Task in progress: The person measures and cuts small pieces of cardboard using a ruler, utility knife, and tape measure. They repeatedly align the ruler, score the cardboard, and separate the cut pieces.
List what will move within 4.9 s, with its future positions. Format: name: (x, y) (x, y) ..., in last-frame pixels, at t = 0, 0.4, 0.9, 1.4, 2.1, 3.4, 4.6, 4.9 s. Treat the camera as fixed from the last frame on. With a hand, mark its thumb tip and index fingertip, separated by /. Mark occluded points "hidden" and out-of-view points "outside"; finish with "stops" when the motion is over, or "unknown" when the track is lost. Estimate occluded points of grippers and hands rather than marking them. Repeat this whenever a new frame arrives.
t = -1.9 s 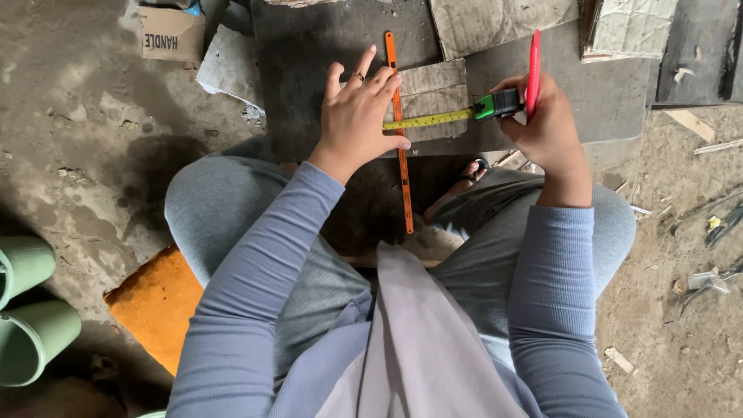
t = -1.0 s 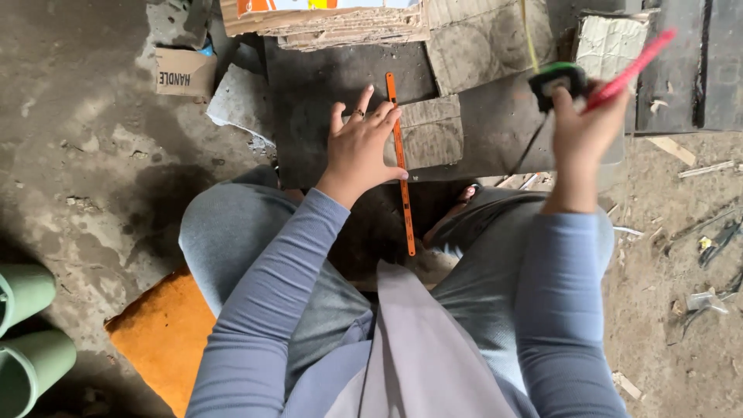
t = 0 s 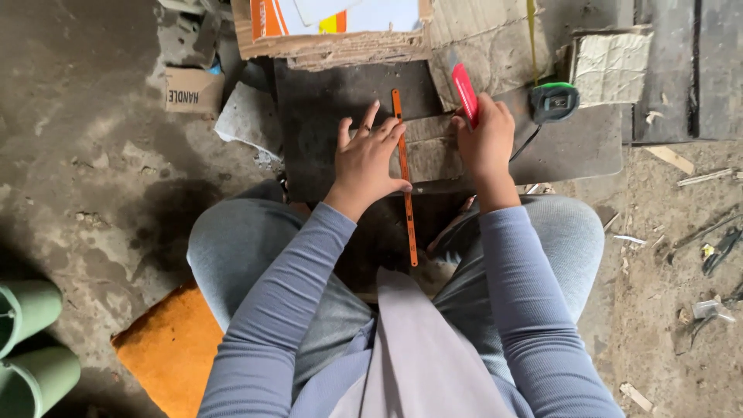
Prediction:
red utility knife: (464, 91) (475, 97) (429, 168) (417, 155) (447, 112) (446, 113) (446, 114) (432, 145)
right hand: (455, 120)/(467, 114) (459, 119)/(472, 120) (423, 202)/(442, 162) (417, 196)/(428, 157) (444, 144)/(452, 119) (442, 144)/(451, 119) (441, 144)/(449, 119) (433, 179)/(444, 141)

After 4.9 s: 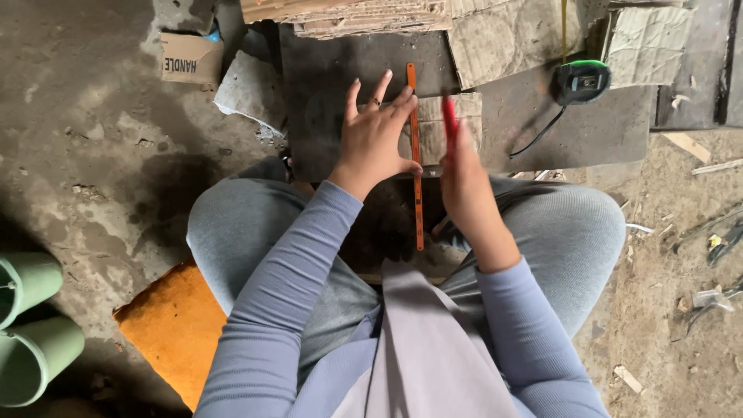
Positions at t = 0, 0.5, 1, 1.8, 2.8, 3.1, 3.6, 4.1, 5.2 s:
red utility knife: (450, 125) (426, 126) (421, 123) (422, 136) (425, 168) (424, 159) (437, 179) (425, 124) (428, 198)
left hand: (423, 175)/(414, 99) (419, 169)/(412, 98) (415, 161)/(412, 99) (413, 155)/(414, 99) (417, 158)/(414, 99) (416, 157)/(414, 100) (417, 163)/(413, 101) stops
right hand: (448, 162)/(464, 122) (427, 172)/(435, 127) (415, 162)/(429, 119) (431, 189)/(431, 142) (431, 216)/(435, 175) (428, 202)/(432, 164) (447, 221)/(440, 169) (417, 158)/(428, 119) (434, 243)/(434, 204)

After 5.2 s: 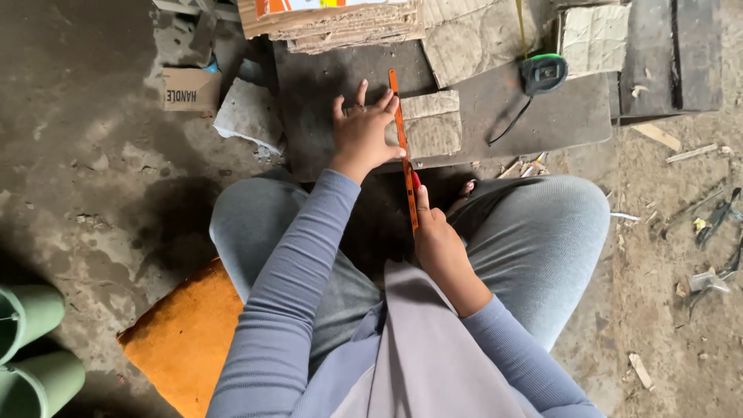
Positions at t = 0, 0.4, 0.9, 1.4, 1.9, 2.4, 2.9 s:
red utility knife: (417, 183) (423, 181) (406, 114) (406, 127) (411, 161) (456, 153) (449, 86)
right hand: (426, 226)/(422, 187) (433, 212)/(429, 174) (411, 151)/(412, 114) (415, 169)/(414, 126) (419, 206)/(419, 166) (459, 188)/(462, 157) (447, 109)/(458, 88)

